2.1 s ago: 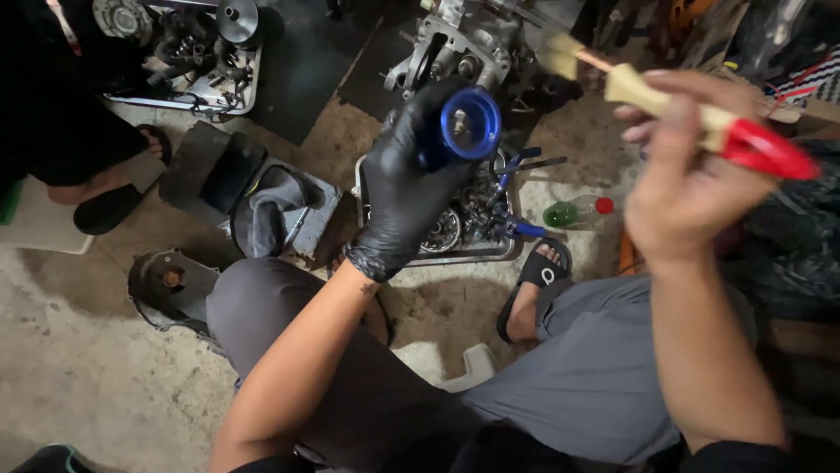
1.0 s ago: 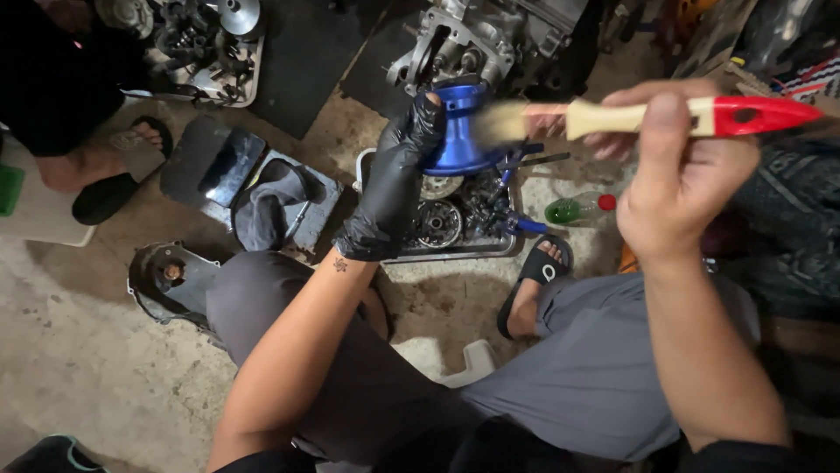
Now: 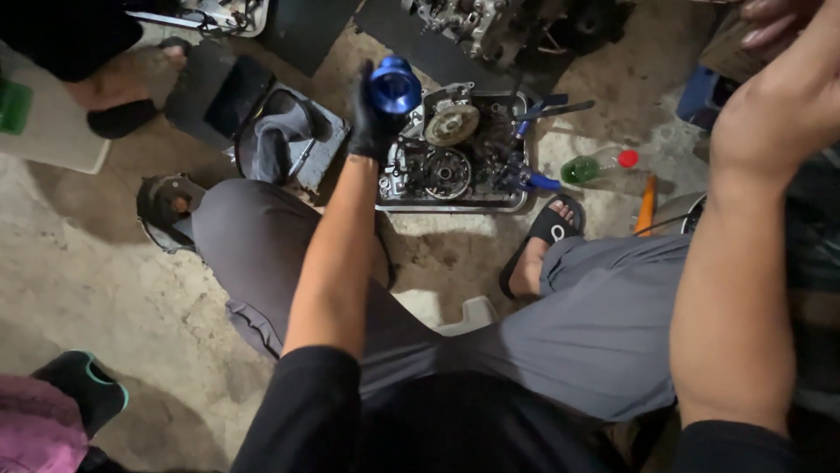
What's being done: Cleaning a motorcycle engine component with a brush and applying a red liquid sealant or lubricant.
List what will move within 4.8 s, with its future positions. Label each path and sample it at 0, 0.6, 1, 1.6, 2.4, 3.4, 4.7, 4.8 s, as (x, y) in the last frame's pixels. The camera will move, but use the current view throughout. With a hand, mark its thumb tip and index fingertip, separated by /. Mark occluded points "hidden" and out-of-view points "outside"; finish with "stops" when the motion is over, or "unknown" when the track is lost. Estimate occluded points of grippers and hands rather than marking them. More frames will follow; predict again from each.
paintbrush with red-tipped cream handle: outside outside (770, 10) (748, 22) (731, 33) (737, 47) hidden hidden
blue flared metal intake funnel: (394, 87) (399, 114) (403, 109) (406, 110) (401, 122) stops
left hand: (367, 62)/(393, 60) (374, 91)/(384, 98) (397, 103)/(398, 114) (418, 108)/(402, 97) (388, 115)/(385, 122) (448, 138)/(441, 118) (379, 196)/(366, 199) (385, 195)/(373, 206)
right hand: outside/(769, 25) (837, 9)/(762, 45) (829, 31)/(774, 1) (832, 5)/(758, 4) (803, 7)/(723, 40) (810, 20)/(755, 52) (793, 37)/(725, 93) (793, 40)/(729, 97)

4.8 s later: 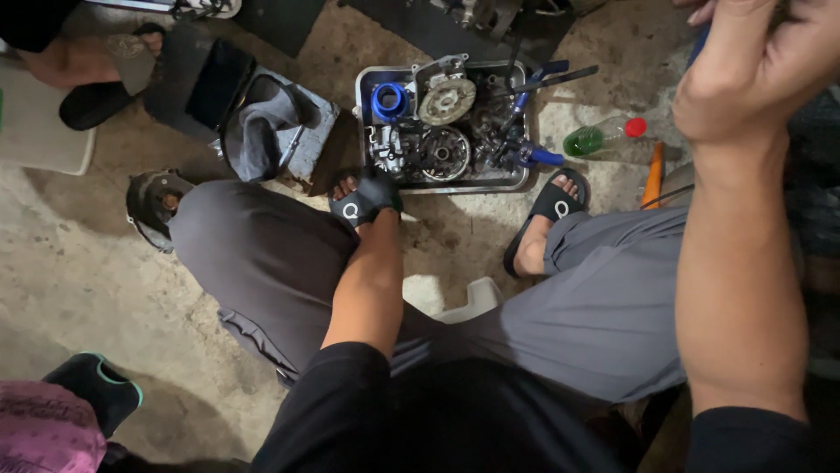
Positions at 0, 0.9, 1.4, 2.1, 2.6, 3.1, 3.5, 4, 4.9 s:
paintbrush with red-tipped cream handle: hidden hidden hidden outside outside outside outside outside (653, 115)
small silver flanged chain tensioner: hidden hidden hidden hidden hidden (488, 141) (491, 143) (557, 105) outside
left hand: (376, 176)/(365, 187) (438, 181)/(441, 172) (421, 164)/(418, 162) (473, 147)/(473, 144) (474, 139)/(471, 131) (486, 158)/(465, 123) (491, 154)/(483, 154) (559, 124)/(564, 104) outside

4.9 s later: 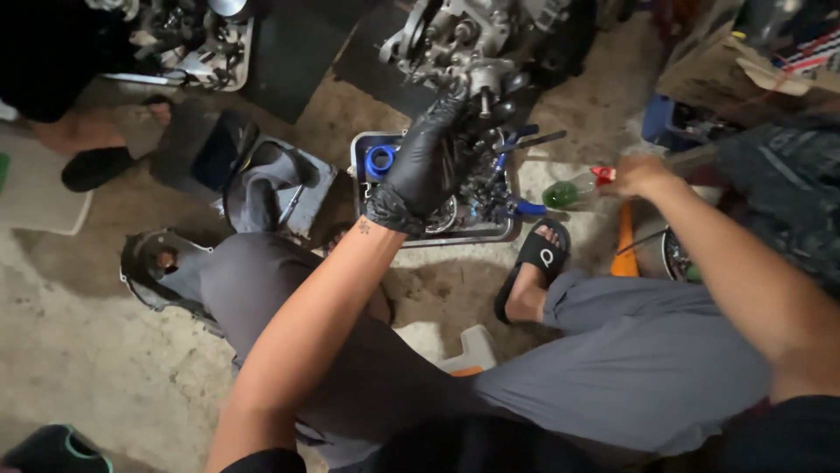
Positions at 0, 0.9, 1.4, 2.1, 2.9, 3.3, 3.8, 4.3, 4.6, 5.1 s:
paintbrush with red-tipped cream handle: (621, 177) (632, 105) (631, 162) (612, 153) (583, 169) (566, 172) (603, 155) (589, 166) (582, 166) (576, 169)
small silver flanged chain tensioner: (483, 84) (482, 111) (483, 110) (491, 121) (508, 135) (513, 143) (545, 138) (541, 139) (532, 134) (508, 110)
left hand: (465, 95)/(496, 81) (481, 127)/(468, 69) (476, 131)/(465, 86) (481, 140)/(469, 87) (518, 162)/(501, 112) (525, 167)/(512, 116) (515, 157)/(515, 125) (521, 170)/(513, 124) (516, 154)/(508, 117) (494, 139)/(477, 104)
right hand: (593, 191)/(624, 183) (681, 113)/(658, 104) (669, 148)/(642, 143) (643, 162)/(623, 144) (504, 175)/(562, 99) (501, 179)/(542, 111) (528, 174)/(560, 104) (543, 169)/(541, 117) (535, 162)/(535, 111) (539, 147)/(524, 166)

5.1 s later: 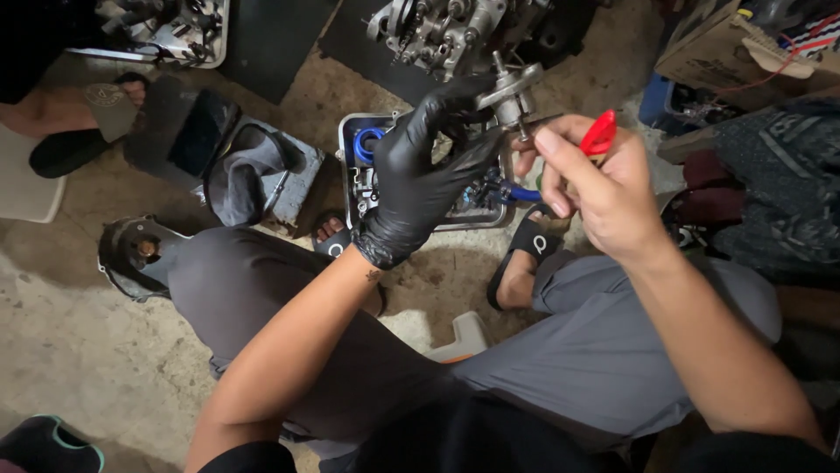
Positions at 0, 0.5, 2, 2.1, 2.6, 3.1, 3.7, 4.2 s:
paintbrush with red-tipped cream handle: (581, 162) (574, 169) (577, 181) (576, 182) (574, 182) (574, 166) (584, 165) (573, 160)
small silver flanged chain tensioner: (509, 96) (521, 110) (513, 137) (512, 138) (513, 132) (508, 125) (519, 120) (506, 112)
left hand: (494, 127)/(478, 89) (504, 146)/(484, 96) (505, 162)/(510, 114) (510, 162)/(521, 109) (517, 160)/(518, 101) (507, 147)/(498, 92) (502, 157)/(490, 91) (508, 143)/(496, 85)
right hand: (543, 136)/(525, 157) (531, 145)/(531, 170) (535, 164)/(514, 179) (532, 165)/(511, 179) (525, 151)/(513, 167) (526, 141)/(520, 137) (533, 133)/(530, 125) (524, 139)/(523, 135)

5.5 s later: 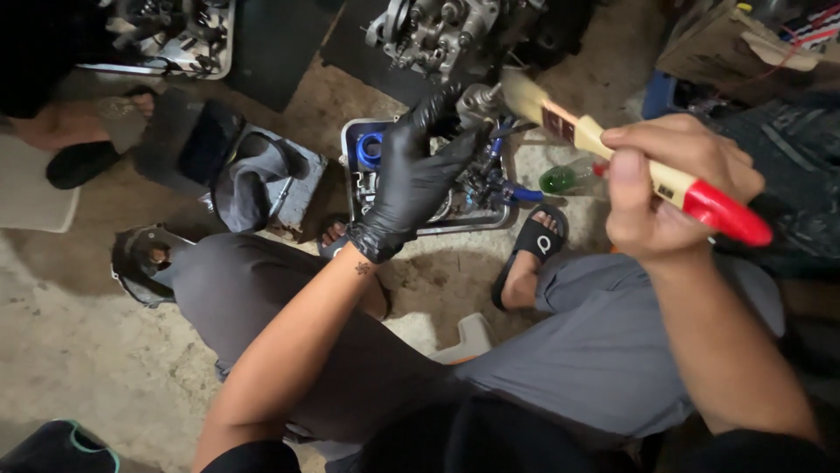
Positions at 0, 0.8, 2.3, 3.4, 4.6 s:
paintbrush with red-tipped cream handle: (614, 147) (620, 126) (575, 177) (586, 186) (588, 194)
small silver flanged chain tensioner: (482, 104) (479, 104) (467, 125) (467, 132) (470, 120)
left hand: (484, 131)/(472, 84) (470, 121)/(481, 96) (433, 117)/(468, 117) (439, 119)/(466, 103) (458, 127)/(445, 94)
right hand: (611, 156)/(610, 140) (634, 123)/(627, 116) (590, 171)/(584, 168) (593, 167)/(587, 172) (581, 170)/(577, 170)

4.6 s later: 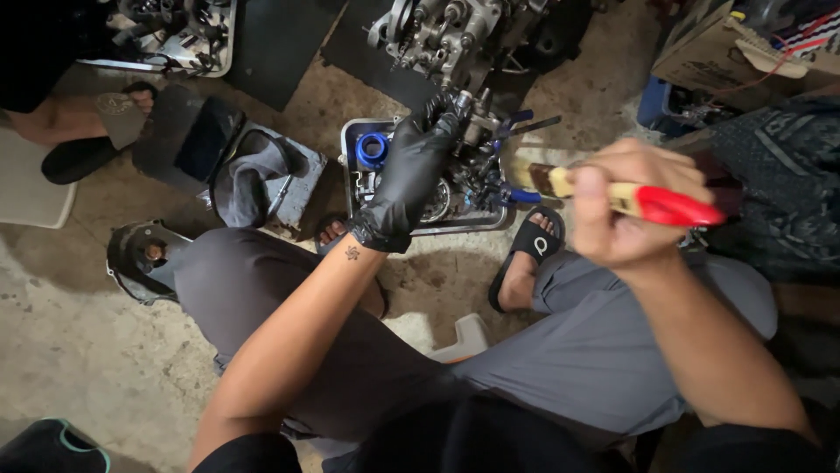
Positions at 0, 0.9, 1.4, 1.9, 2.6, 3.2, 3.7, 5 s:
paintbrush with red-tipped cream handle: (593, 189) (569, 168) (566, 172) (596, 156) (598, 156) (623, 154) (622, 158) (654, 144)
small silver flanged chain tensioner: (475, 118) (486, 110) (482, 116) (483, 114) (486, 109) (476, 96) (480, 103) (495, 108)
left hand: (463, 125)/(451, 93) (495, 137)/(489, 116) (490, 138)/(487, 109) (493, 139)/(482, 141) (481, 140)/(478, 134) (477, 131)/(468, 94) (479, 116)/(481, 79) (485, 138)/(479, 93)
right hand: (588, 165)/(583, 166) (577, 167)/(577, 157) (561, 177)/(559, 168) (595, 173)/(589, 146) (599, 170)/(591, 147) (629, 129)/(618, 144) (629, 139)/(613, 140) (672, 180)/(660, 136)

